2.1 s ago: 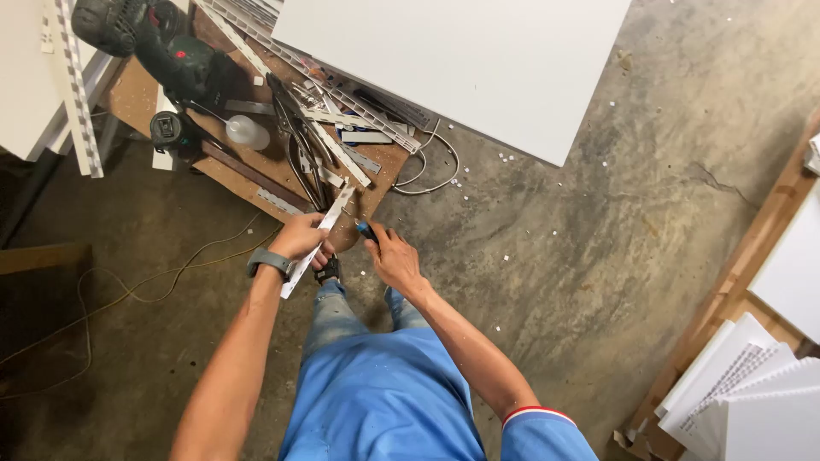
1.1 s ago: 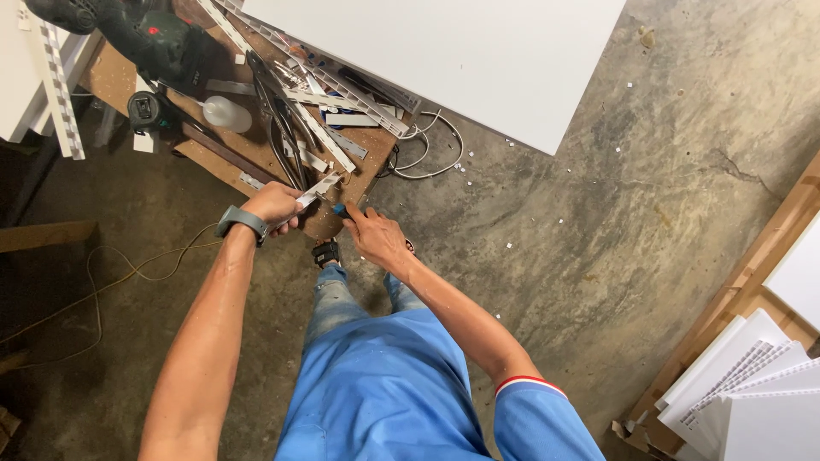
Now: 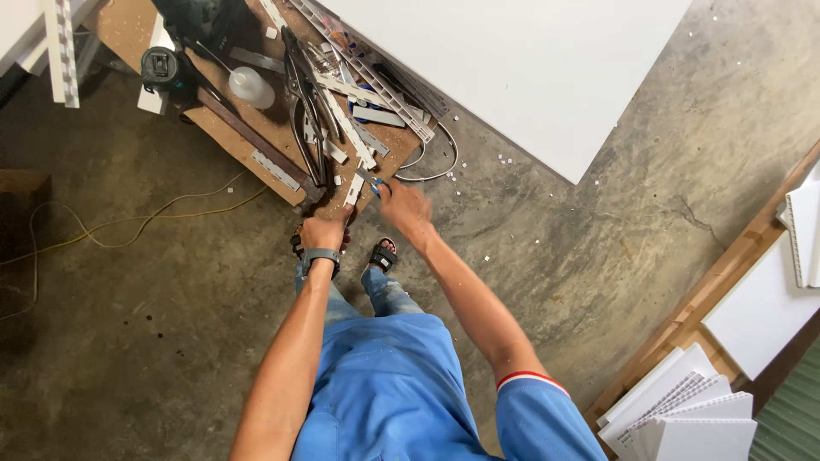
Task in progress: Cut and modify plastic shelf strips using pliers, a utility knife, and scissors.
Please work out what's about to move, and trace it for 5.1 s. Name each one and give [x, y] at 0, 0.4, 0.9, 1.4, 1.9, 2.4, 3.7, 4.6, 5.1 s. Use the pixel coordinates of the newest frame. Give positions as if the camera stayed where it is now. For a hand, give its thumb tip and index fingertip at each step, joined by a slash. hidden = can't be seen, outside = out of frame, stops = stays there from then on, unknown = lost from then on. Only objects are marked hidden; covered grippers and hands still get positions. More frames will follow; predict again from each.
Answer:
white slotted plastic strip: [348, 205] [347, 209] [342, 210] [339, 213] [332, 214] [332, 215] [328, 211] stops
blue and black utility knife: [382, 188] [380, 194] [378, 192] [375, 198] [370, 203] [369, 208] [384, 186] [376, 199] [377, 203]
left hand: [351, 206]/[344, 231] [349, 209]/[339, 233] [345, 212]/[338, 235] [342, 217]/[335, 241] [334, 217]/[331, 244] [330, 221]/[327, 231] [326, 216]/[321, 222] [328, 215]/[321, 218] [328, 214]/[315, 211]
right hand: [380, 186]/[387, 185] [379, 190]/[384, 194] [376, 190]/[386, 188] [372, 195]/[381, 190] [369, 200]/[376, 198] [363, 218]/[361, 193] [379, 194]/[362, 176] [372, 206]/[363, 180] [370, 208]/[363, 183]

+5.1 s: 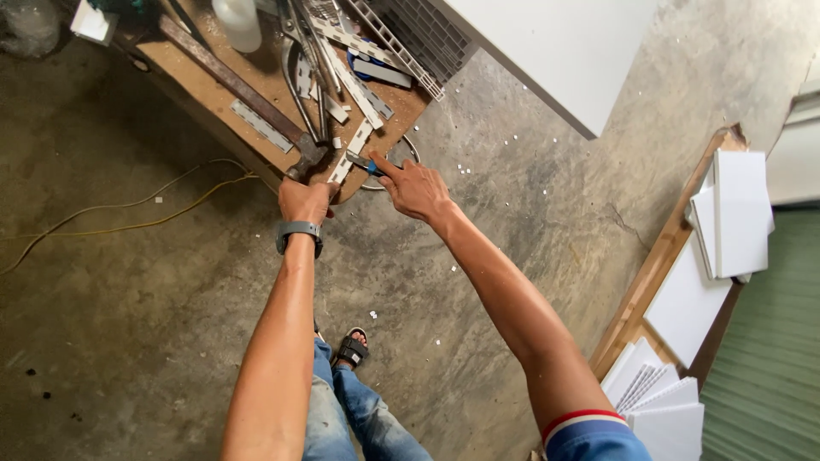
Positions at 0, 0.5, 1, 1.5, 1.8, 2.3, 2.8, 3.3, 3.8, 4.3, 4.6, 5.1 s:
blue and black utility knife: [387, 173] [380, 171] [378, 164] [387, 175] [384, 172] [381, 166] [377, 168] [391, 151] [385, 160] stops
right hand: [380, 178]/[371, 152] [370, 175]/[369, 149] [367, 168]/[375, 141] [379, 179]/[377, 152] [376, 176]/[375, 149] [368, 166]/[375, 145] [369, 172]/[370, 146] [380, 155]/[371, 129] [375, 167]/[365, 140] [377, 166]/[366, 139] [370, 173]/[366, 143] [371, 171]/[366, 143]

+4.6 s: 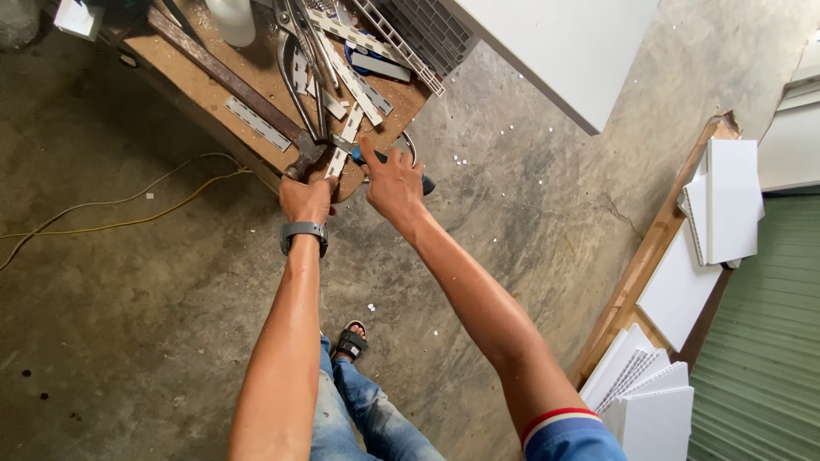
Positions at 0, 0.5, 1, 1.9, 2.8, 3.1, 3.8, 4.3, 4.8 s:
blue and black utility knife: [377, 160] [377, 159] [373, 166] [386, 168] [384, 168] [380, 168] [377, 171] [386, 173] [384, 178]
left hand: [331, 174]/[310, 171] [331, 178]/[304, 180] [332, 176]/[309, 176] [332, 174]/[307, 177] [332, 176]/[306, 176] [331, 175]/[305, 176] [330, 174]/[306, 173] [331, 178]/[309, 179] [333, 179]/[293, 182]

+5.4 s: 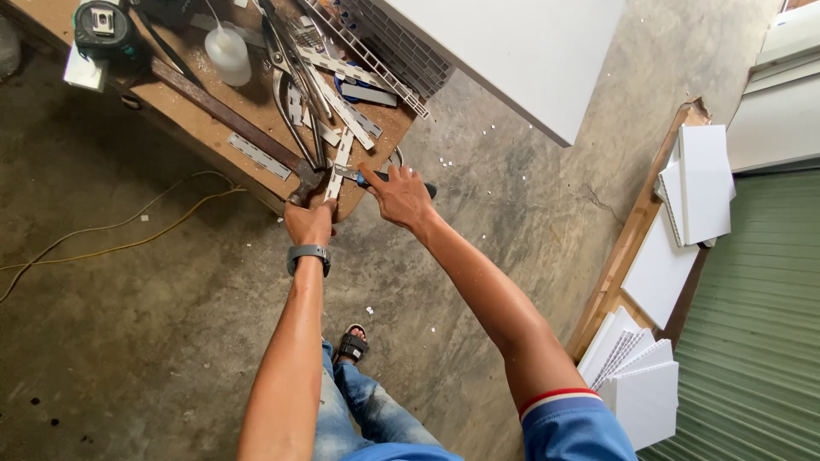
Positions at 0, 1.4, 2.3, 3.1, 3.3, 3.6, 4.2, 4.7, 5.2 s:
white slotted plastic strip: [333, 188] [262, 258] [360, 94] [264, 27] outside outside outside stops
blue and black utility knife: [379, 181] [350, 164] [325, 200] stops
left hand: [331, 199]/[312, 198] [260, 255]/[258, 296] [338, 62]/outside outside outside outside outside outside outside
right hand: [369, 188]/[361, 164] [337, 164]/[360, 148] [402, 97]/[390, 94] [306, 49]/[308, 45] [280, 22]/[283, 16] outside outside outside outside

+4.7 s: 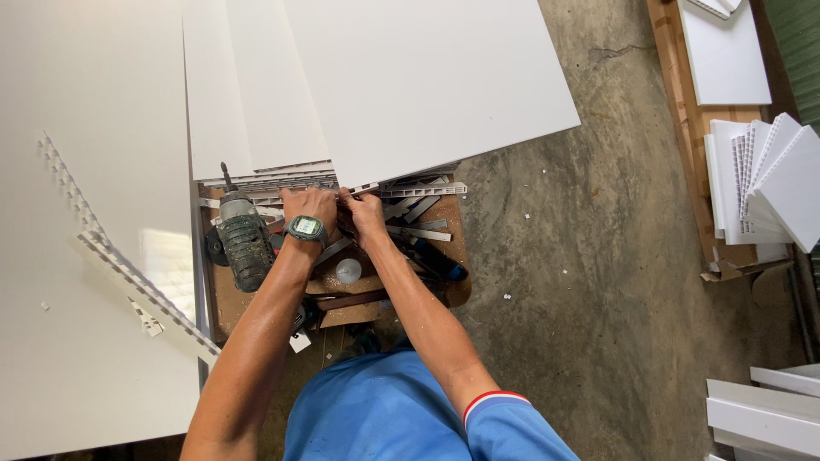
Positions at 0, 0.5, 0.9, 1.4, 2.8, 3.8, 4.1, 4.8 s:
left hand: [322, 205]/[322, 211] [325, 218]/[321, 220] [322, 208]/[319, 223] [329, 199]/[321, 206] [332, 204]/[323, 205] [343, 193]/[326, 162] [341, 192]/[329, 161] [344, 202]/[329, 162]
right hand: [343, 187]/[336, 192] [340, 189]/[335, 198] [347, 188]/[339, 193] [357, 191]/[346, 191] [365, 189]/[357, 193] [363, 191]/[357, 202] [365, 187]/[356, 189] [362, 187]/[355, 190]

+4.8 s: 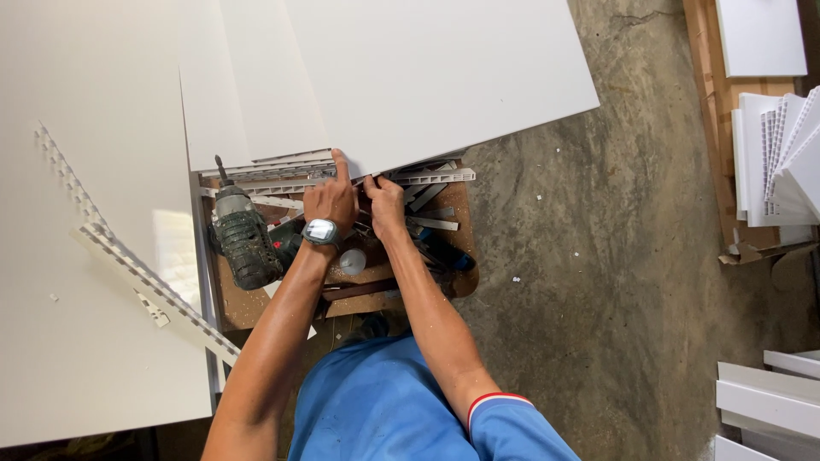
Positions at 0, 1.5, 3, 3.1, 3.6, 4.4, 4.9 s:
left hand: [347, 191]/[332, 150] [365, 186]/[343, 180] [368, 174]/[367, 175] [363, 175]/[370, 175] [363, 174]/[379, 177] [363, 174]/[374, 174] [360, 171]/[372, 172]
right hand: [366, 175]/[358, 178] [377, 175]/[375, 136] [390, 177]/[385, 128] stops

